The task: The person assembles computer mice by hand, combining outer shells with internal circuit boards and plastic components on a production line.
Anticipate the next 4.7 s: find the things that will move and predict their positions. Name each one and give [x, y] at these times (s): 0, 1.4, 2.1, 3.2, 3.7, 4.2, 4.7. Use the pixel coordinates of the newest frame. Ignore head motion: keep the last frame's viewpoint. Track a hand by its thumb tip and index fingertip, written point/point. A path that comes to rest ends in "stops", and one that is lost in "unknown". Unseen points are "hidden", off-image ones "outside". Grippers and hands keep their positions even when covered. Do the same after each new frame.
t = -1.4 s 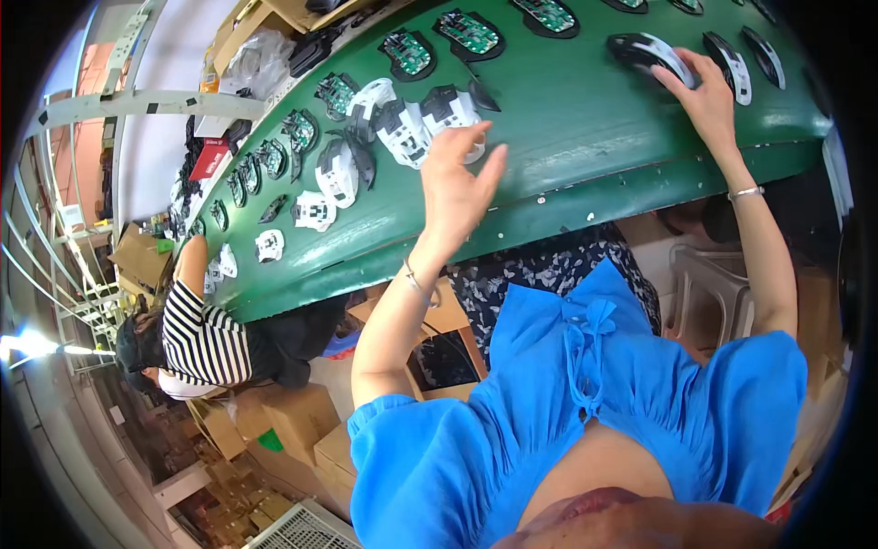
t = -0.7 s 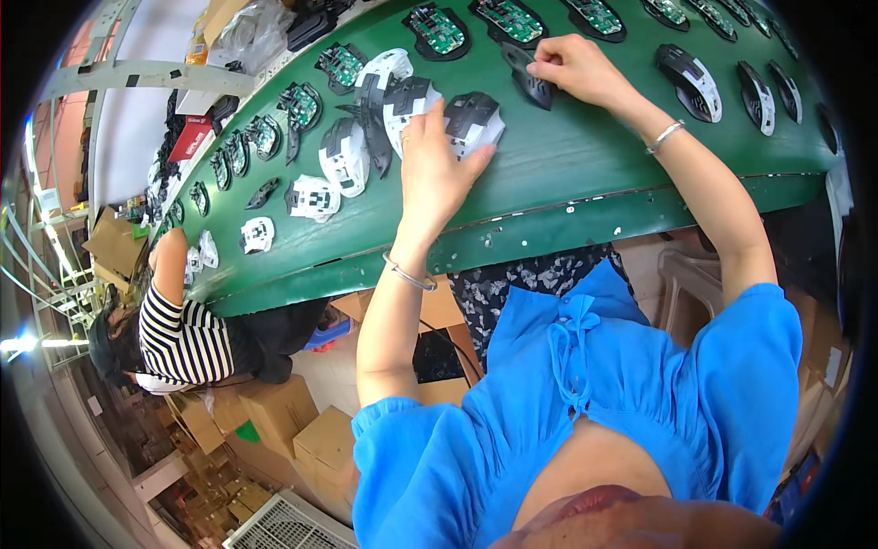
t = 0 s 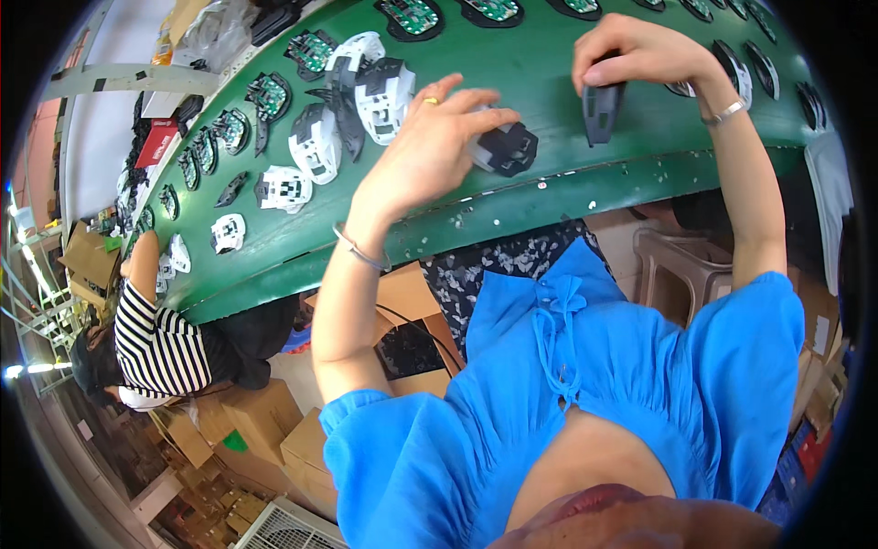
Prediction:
black and white mouse shell: [498, 147] [488, 128] [517, 114] [598, 46] [532, 49] stops
black and white mouse shell: [384, 99] [384, 99] [384, 99] [384, 99] [434, 98] [449, 124] [379, 137]
black plastic side panel: [599, 107] [519, 138] [533, 135] [600, 55] [580, 68] stops
black plastic side panel: [350, 128] [350, 128] [350, 128] [350, 128] [350, 128] [352, 112] [469, 80]
black plastic side panel: [327, 96] [327, 96] [327, 96] [327, 96] [327, 96] [366, 93] [439, 70]
left hand: [454, 148]/[509, 112] [521, 160]/[460, 114] [513, 178]/[483, 126] [461, 141]/[417, 98] [458, 116]/[407, 83] [469, 150]/[423, 101] [398, 149]/[362, 127]
right hand: [590, 85]/[593, 93] [525, 178]/[554, 172] [557, 98]/[554, 104] [602, 62]/[622, 37] [376, 71]/[362, 66] [384, 96]/[349, 91] [486, 100]/[478, 60]

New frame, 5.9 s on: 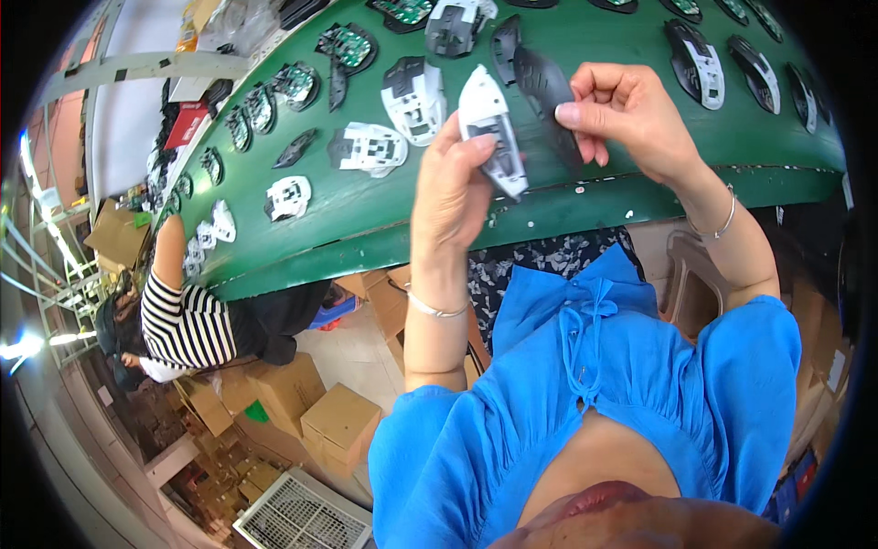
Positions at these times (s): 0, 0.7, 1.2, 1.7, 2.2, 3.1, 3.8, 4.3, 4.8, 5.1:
black and white mouse shell: [491, 133] [474, 132] [536, 149] [542, 126] [533, 118] [632, 38] [629, 47] stops
black and white mouse shell: [414, 99] [414, 99] [414, 99] [414, 99] [414, 99] [432, 84] [466, 120] [482, 91] [420, 98] [405, 108]
black plastic side panel: [549, 103] [513, 128] [565, 181] [562, 151] [549, 137] [624, 47] hidden hidden [618, 49] [618, 49]
black plastic side panel: [506, 48] [506, 48] [506, 48] [506, 48] [506, 48] [506, 48] [531, 47] [527, 62] [388, 128] [403, 123]
left hand: [488, 138]/[494, 106] [529, 134]/[480, 92] [571, 195]/[500, 103] [560, 184]/[518, 93] [525, 167]/[507, 115] [469, 80]/[424, 50] [438, 133]/[454, 64] [514, 120]/[451, 80] [404, 88]/[465, 83] [385, 92]/[465, 87]
right hand: [559, 113]/[571, 120] [533, 154]/[557, 156] [574, 166]/[558, 137] [587, 111]/[575, 118] [560, 134]/[546, 89] [631, 54]/[666, 26] [545, 33]/[575, 45] [548, 44]/[569, 57] [471, 81]/[506, 100] [467, 90]/[508, 105]

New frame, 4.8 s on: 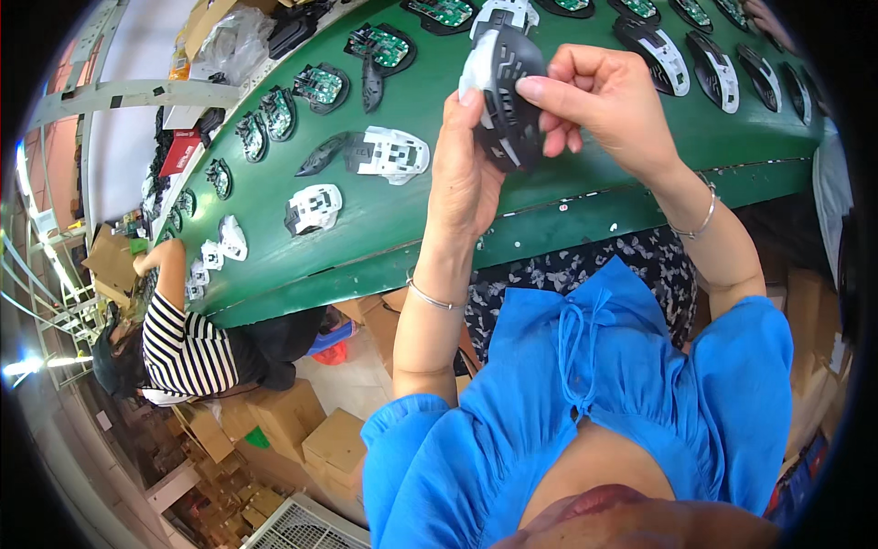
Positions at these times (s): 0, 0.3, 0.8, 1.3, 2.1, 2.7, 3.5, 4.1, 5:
black and white mouse shell: [486, 93] [480, 99] [470, 102] [506, 126] [539, 130] [520, 126] [591, 61] [608, 73] [608, 73]
black and white mouse shell: [503, 16] [503, 16] [503, 16] [503, 16] [503, 16] [503, 16] [503, 16] [396, 143] [402, 134]
black plastic side panel: [517, 99] [505, 104] [492, 107] [528, 158] [548, 147] [524, 138] [580, 75] [572, 79] [572, 79]
black plastic side panel: [372, 82] [372, 82] [372, 82] [372, 82] [372, 82] [372, 82] [372, 82] [372, 82] [524, 153]
left hand: [454, 88]/[506, 88] [438, 90]/[509, 91] [486, 117]/[498, 108] [524, 186]/[471, 110] [533, 179]/[509, 119] [516, 176]/[498, 134] outside [437, 377]/[454, 353] [444, 150]/[386, 115]
right hand: [527, 82]/[553, 101] [517, 92]/[552, 107] [512, 121]/[551, 134] [550, 149]/[536, 123] [555, 136]/[548, 93] [549, 134]/[533, 109] [574, 61]/[605, 11] [402, 125]/[407, 96] [543, 132]/[535, 112]

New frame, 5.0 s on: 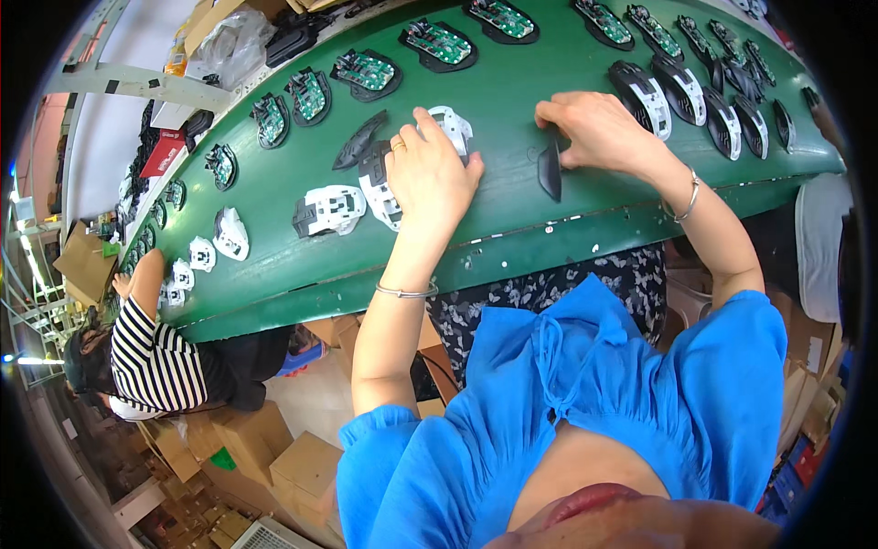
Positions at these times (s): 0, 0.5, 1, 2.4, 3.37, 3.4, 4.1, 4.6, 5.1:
black and white mouse shell: [446, 135] [436, 129] [447, 160] [436, 157] [495, 148] [499, 150] [508, 138] [550, 140] [560, 111]
black plastic side panel: [550, 165] [550, 155] [524, 131] [475, 155] [511, 165] [515, 167] [510, 150] [549, 158] [546, 129]
left hand: [470, 158]/[418, 119] [436, 130]/[424, 103] [401, 143]/[455, 135] [492, 167]/[448, 122] [504, 197]/[468, 144] [505, 196]/[470, 144] [490, 178]/[472, 158] [343, 155]/[327, 134] [377, 118]/[345, 112]
right hand: [564, 148]/[559, 129] [554, 132]/[568, 117] [536, 127]/[545, 132] [498, 175]/[520, 167] [530, 128]/[533, 113] [531, 127]/[535, 101] [523, 148]/[511, 125] [575, 142]/[545, 95] [512, 80]/[506, 58]

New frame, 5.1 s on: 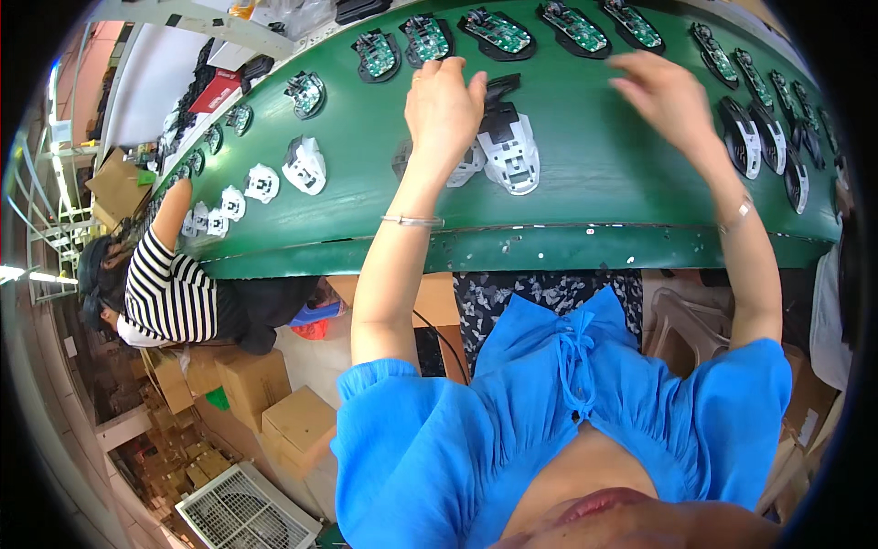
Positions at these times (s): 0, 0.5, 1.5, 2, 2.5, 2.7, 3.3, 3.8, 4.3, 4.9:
black and white mouse shell: [673, 127] [679, 104] stops
black and white mouse shell: [510, 151] [474, 134] [491, 136] [521, 190] [512, 151] [513, 164] [495, 158] [488, 153] [479, 160] [492, 176]
black plastic side panel: [667, 137] [665, 108] stops
black plastic side panel: [499, 89] [558, 121] [571, 108] [528, 175] [536, 165] [538, 164] [518, 172] [515, 165] [503, 169] [515, 208]
left hand: [491, 83]/[457, 70] [479, 172]/[465, 106] [494, 149]/[476, 120] [519, 140]/[550, 144] [526, 136]/[528, 124] [491, 125]/[529, 127] [488, 143]/[508, 124] [480, 141]/[496, 119] [540, 209]/[486, 120] [524, 221]/[481, 126]
right hand: [619, 84]/[616, 63] [579, 112]/[566, 108] [569, 97]/[578, 102] [517, 163]/[503, 108] [558, 162]/[579, 161] [565, 158]/[579, 161] [542, 170]/[569, 180] [540, 163]/[569, 174] [524, 192]/[554, 198] [524, 202]/[526, 169]

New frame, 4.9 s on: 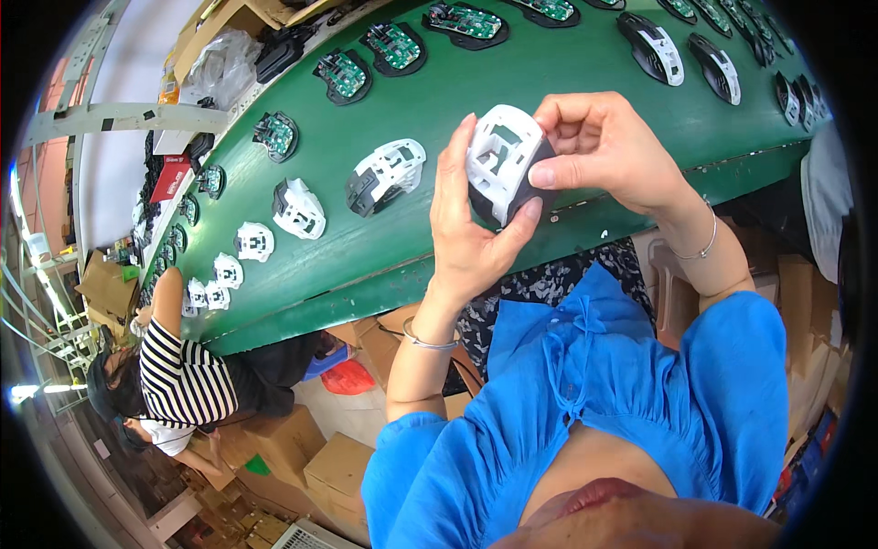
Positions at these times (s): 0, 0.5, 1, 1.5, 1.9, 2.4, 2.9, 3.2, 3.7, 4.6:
black and white mouse shell: [505, 163] [526, 185] [517, 135] [516, 140] [565, 77] [584, 66] stops
black and white mouse shell: [386, 176] [386, 176] [386, 176] [386, 176] [386, 176] [404, 127] [405, 123] [406, 126] [412, 143] [366, 191]
black plastic side panel: [535, 188] [548, 206] [527, 149] [522, 151] [557, 88] [573, 75] [573, 75] [573, 75] [573, 75] hidden
bunch of black plastic side panels: hidden hidden hidden hidden hidden hidden outside outside [229, 156] [305, 146]
left hand: [534, 203]/[467, 123] [541, 219]/[493, 143] [509, 178]/[479, 146] [507, 175]/[489, 137] [374, 135]/[362, 107] [430, 141]/[382, 112] [443, 133]/[392, 104] [447, 134]/[395, 106] [446, 135]/[399, 105] [391, 208]/[350, 176]
right hand: [537, 181]/[526, 151] [548, 199]/[561, 182] [542, 149]/[528, 81] [545, 151]/[525, 130] [575, 90]/[582, 42] outside outside outside [237, 167]/[240, 150] [475, 116]/[464, 92]

